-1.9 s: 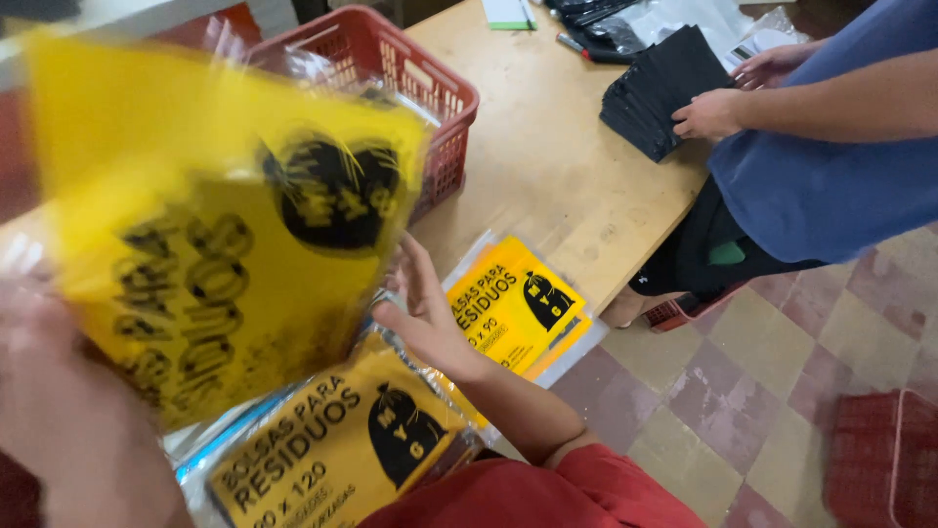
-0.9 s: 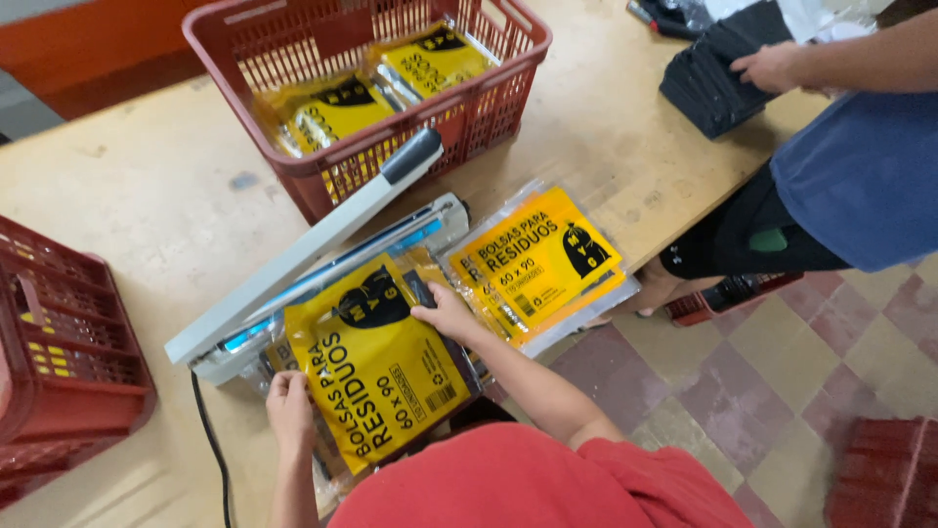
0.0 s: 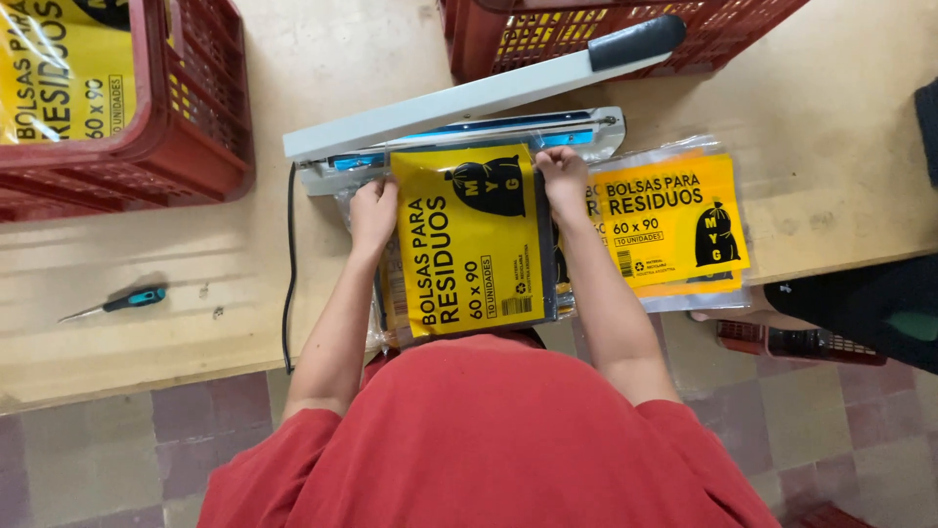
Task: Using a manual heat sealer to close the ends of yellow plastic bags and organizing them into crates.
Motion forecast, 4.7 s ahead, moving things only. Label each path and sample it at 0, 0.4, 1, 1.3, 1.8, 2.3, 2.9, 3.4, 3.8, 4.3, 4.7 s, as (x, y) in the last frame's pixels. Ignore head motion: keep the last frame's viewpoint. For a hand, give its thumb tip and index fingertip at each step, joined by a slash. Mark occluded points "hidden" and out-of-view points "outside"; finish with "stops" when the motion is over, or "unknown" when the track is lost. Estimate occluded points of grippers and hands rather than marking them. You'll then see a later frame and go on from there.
heat sealer lever with black grip: (487, 94) (487, 94) (476, 119) (457, 134) (457, 133) (458, 131) (456, 130) (484, 96) (498, 96) stops
left hand: (398, 182)/(403, 190) (391, 174)/(399, 188) (378, 179)/(392, 199) (375, 183)/(385, 206) (409, 185)/(408, 206) (418, 188)/(410, 200) (420, 185)/(412, 197) (427, 189)/(411, 186) (430, 216)/(431, 214) (415, 186)/(419, 183) (399, 167)/(399, 169)
right hand: (538, 155)/(537, 156) (544, 140)/(550, 143) (460, 103)/(485, 104) (461, 118)/(479, 122) (456, 117)/(484, 123) (459, 112)/(484, 118) (459, 113)/(483, 118) (462, 72)/(462, 62) (467, 155)/(463, 138) (457, 175)/(465, 181) (481, 175)/(482, 176)

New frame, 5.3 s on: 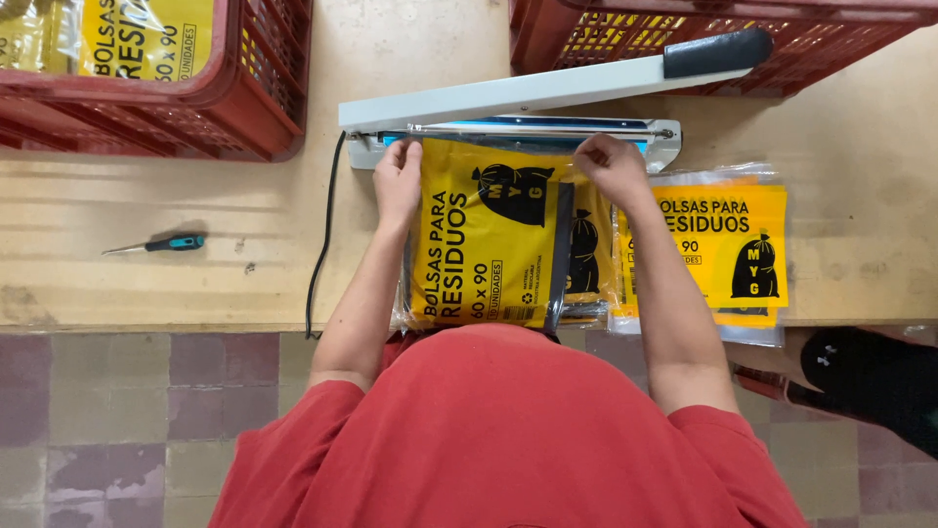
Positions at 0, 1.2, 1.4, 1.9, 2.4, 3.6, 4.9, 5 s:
heat sealer lever with black grip: (554, 85) (529, 112) (517, 121) (502, 126) (503, 123) (550, 89) stops
yellow 60x90 trash bag pack: (491, 235) (502, 229) (495, 242) (488, 248) (483, 249) (504, 243) (153, 1) (153, 1)
left hand: (419, 145)/(424, 143) (417, 145)/(427, 165) (420, 150)/(420, 161) (449, 180)/(439, 194) (455, 180)/(440, 192) (468, 238)/(457, 246) outside outside
right hand: (573, 161)/(572, 156) (513, 93)/(535, 103) (512, 102)/(525, 106) (503, 107)/(524, 110) (502, 104)/(525, 108) (488, 157)/(495, 143) (734, 185)/(726, 189) (781, 148)/(766, 156)

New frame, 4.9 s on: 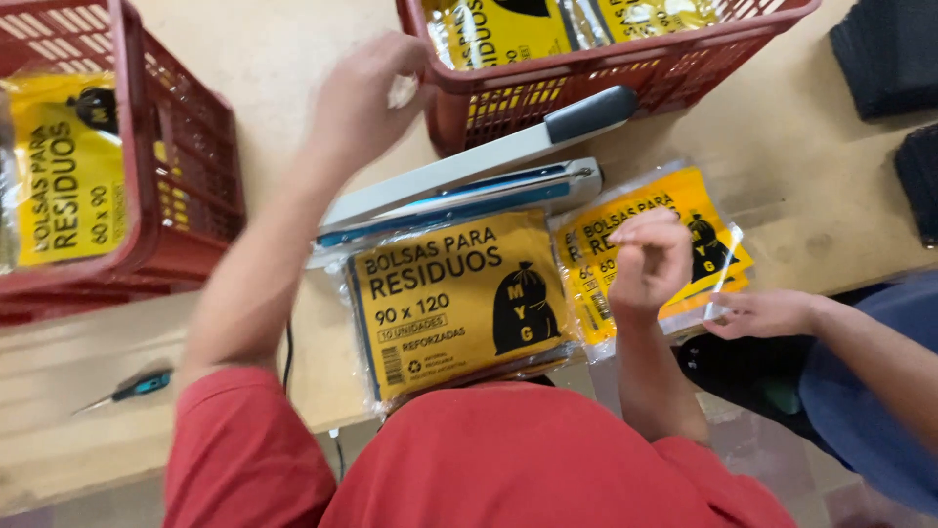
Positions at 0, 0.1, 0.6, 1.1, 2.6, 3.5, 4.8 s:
yellow 60x90 trash bag pack: (495, 29) (495, 29) (497, 42) (484, 39) (558, 174) (476, 302) (456, 283)
left hand: (426, 83)/(418, 66) (497, 65)/(494, 59) outside/(567, 3) outside/(563, 6) (459, 130)/(449, 175) (406, 275)/(392, 270) (359, 247)/(367, 248)
right hand: (631, 241)/(629, 241) (663, 199)/(656, 205) (665, 225)/(659, 230) (651, 224)/(645, 235) (622, 240)/(650, 194) (530, 275)/(550, 256) (521, 182)/(517, 185)

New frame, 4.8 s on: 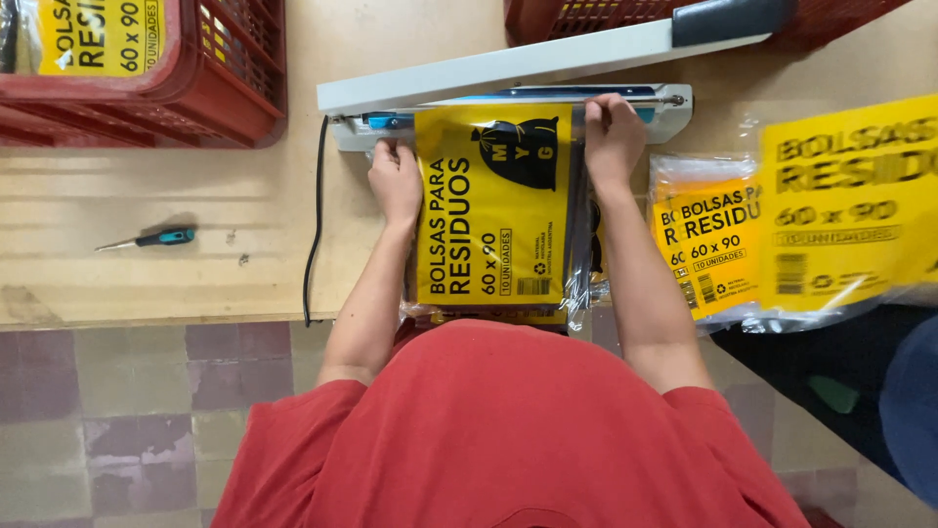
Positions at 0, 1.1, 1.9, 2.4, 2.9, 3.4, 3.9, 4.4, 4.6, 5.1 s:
heat sealer lever with black grip: (554, 60) (554, 60) (515, 89) (514, 89) (514, 90) (513, 89) (519, 82) (538, 69) stops
yellow 60x90 trash bag pack: (494, 205) (504, 202) (503, 203) (505, 200) (505, 200) (504, 200) (504, 204) (502, 216) (492, 236) (493, 237)
left hand: (401, 144)/(408, 147) (411, 149)/(419, 158) (408, 141)/(417, 160) (448, 150)/(431, 164) (462, 159)/(444, 165) (462, 158)/(445, 163) (458, 161)/(449, 162) (460, 194)/(449, 193) (446, 177)/(439, 164) (427, 154)/(422, 156)
right hand: (595, 104)/(588, 107) (585, 103)/(584, 102) (517, 72)/(535, 75) (520, 77)/(530, 75) (521, 77)/(531, 76) (521, 76)/(531, 75) (530, 58)/(534, 52) (572, 138)/(590, 115) (569, 135)/(577, 134) (603, 127)/(605, 126)

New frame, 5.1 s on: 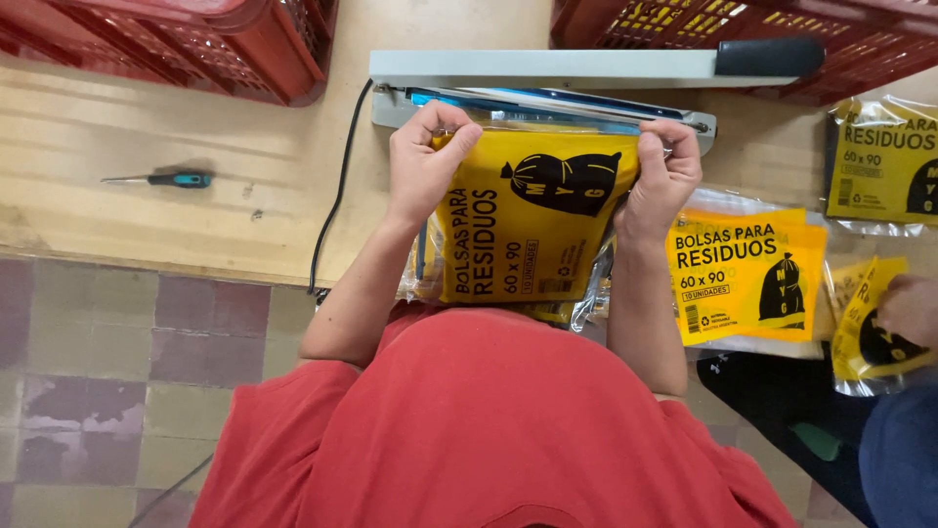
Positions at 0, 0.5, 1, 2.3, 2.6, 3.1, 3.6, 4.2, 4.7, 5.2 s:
heat sealer lever with black grip: (594, 65) (594, 65) (594, 65) (594, 65) (594, 65) (594, 65) (585, 62) (558, 83) stops
yellow 60x90 trash bag pack: (531, 214) (503, 223) (306, 25) outside stops
yellow 60x90 trash bag pack: hidden hidden (513, 224) (521, 230) (531, 212) (527, 199) (524, 195) (525, 203) stops
left hand: (477, 126)/(472, 127) (426, 133)/(410, 99) (119, 9)/(123, 26) (481, 182)/(467, 184) (484, 160)/(468, 140) (461, 118)/(461, 123) (451, 106)/(456, 119) (464, 121)/(461, 140) (492, 139)/(471, 137) (498, 166)/(476, 156)
right hand: (646, 128)/(648, 127) (550, 198)/(559, 176) (614, 167)/(627, 138) (603, 182)/(613, 178) (620, 156)/(623, 155) (613, 130)/(632, 123) (568, 44)/(586, 60) (563, 76)/(564, 84) stops

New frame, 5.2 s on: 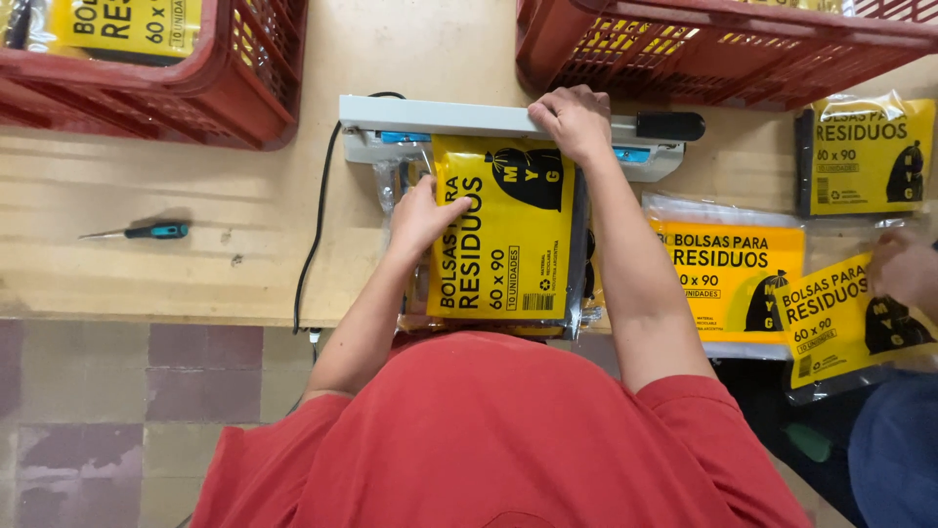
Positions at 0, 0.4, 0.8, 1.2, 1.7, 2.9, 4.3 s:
heat sealer lever with black grip: (522, 119) (540, 101) (556, 94) stops
yellow 60x90 trash bag pack: (503, 229) (505, 216) (508, 228) (499, 241) (503, 238) hidden (112, 25)
left hand: (470, 198)/(449, 187) (465, 191)/(456, 189) (460, 211)/(466, 208) (447, 178)/(449, 163) (443, 156)/(444, 157) outside (432, 155)/(422, 152)
right hand: (533, 103)/(536, 111) (542, 96)/(541, 87) (590, 162)/(615, 145) (572, 162)/(573, 156) (590, 163)/(610, 150) (609, 210)/(616, 186) (582, 153)/(580, 151)

